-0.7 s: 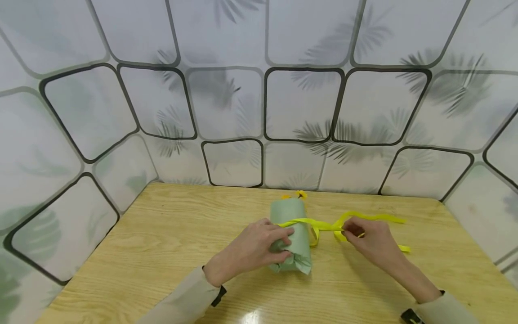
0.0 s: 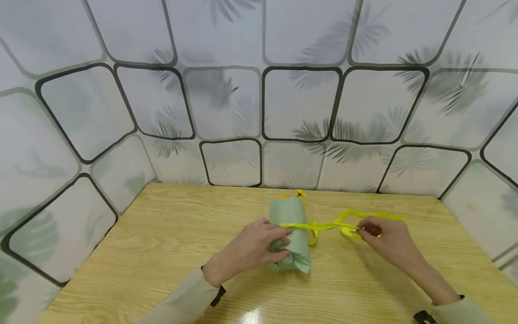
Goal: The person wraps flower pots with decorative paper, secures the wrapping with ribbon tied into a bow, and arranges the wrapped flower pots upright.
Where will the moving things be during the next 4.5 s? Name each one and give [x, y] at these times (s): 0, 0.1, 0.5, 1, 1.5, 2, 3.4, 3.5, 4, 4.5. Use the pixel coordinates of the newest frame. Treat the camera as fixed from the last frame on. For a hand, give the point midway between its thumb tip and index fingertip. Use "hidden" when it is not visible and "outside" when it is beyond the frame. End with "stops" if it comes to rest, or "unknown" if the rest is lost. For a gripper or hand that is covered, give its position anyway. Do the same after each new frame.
right hand: [356, 230] [359, 230] [367, 229] [374, 229] [379, 232] [379, 240] [378, 197] [372, 195] [316, 205] [295, 213]

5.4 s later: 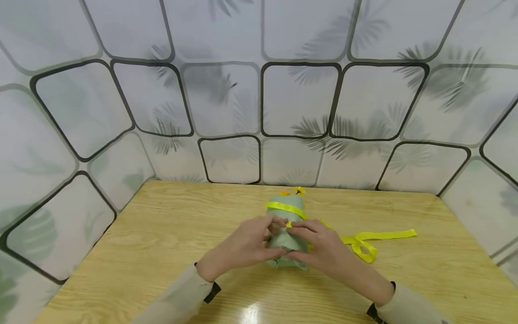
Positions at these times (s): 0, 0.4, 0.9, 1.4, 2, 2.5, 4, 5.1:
left hand: [285, 240] [273, 204] [272, 206] [251, 203] [227, 219] [259, 214] [243, 220] [223, 221]

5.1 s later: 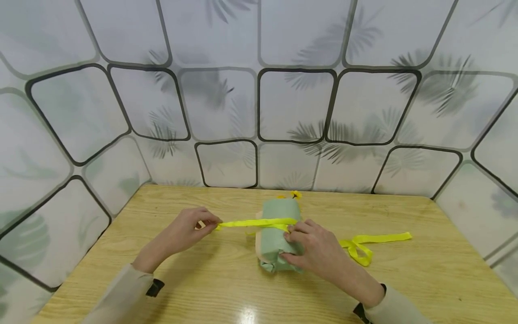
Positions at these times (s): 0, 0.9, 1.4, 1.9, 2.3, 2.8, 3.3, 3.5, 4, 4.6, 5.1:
yellow ribbon: [278, 222] [278, 223] [279, 224] [278, 224] [279, 225] [280, 225] [279, 225] [279, 224] [285, 224] [287, 226] [293, 228]
left hand: [220, 225] [208, 224] [200, 225] [188, 225] [180, 226] [175, 228] [182, 231] [202, 217] [283, 221] [278, 229] [287, 227]
right hand: [282, 248] [283, 249] [283, 248] [283, 249] [283, 248] [283, 248] [282, 247] [282, 247] [284, 248] [283, 249] [299, 232]

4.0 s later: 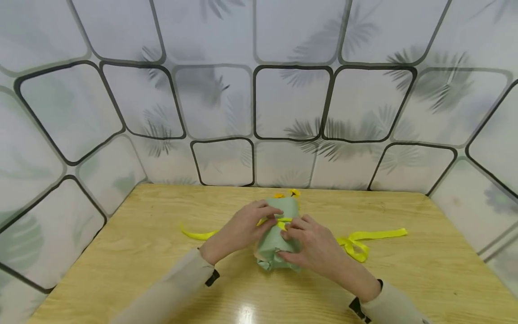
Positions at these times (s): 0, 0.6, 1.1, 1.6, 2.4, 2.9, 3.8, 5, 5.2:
left hand: [279, 220] [274, 227] [284, 225] [285, 229] [285, 220] [290, 218] [287, 222] [274, 221] [269, 222]
right hand: [281, 247] [280, 247] [295, 230] [292, 217] [291, 214] [296, 217] [298, 220] [302, 223] [305, 230]

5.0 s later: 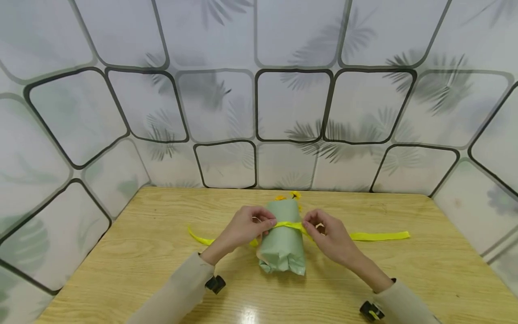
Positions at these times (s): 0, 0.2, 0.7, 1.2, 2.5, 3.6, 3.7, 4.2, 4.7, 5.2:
left hand: [275, 223] [271, 223] [267, 226] [264, 228] [267, 227] [268, 227] [268, 226] [262, 230] stops
right hand: [303, 224] [306, 232] [307, 237] [310, 235] [315, 222] [317, 233] [318, 233] [322, 234] [333, 236] [341, 233]

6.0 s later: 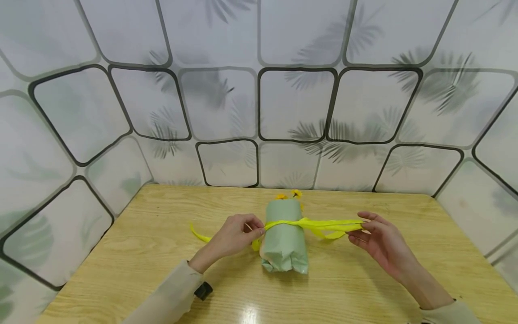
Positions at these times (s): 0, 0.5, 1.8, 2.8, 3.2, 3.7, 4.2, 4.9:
right hand: [359, 218] [362, 217] [332, 246] [349, 244] [353, 242] [363, 242] [375, 239] [396, 231]

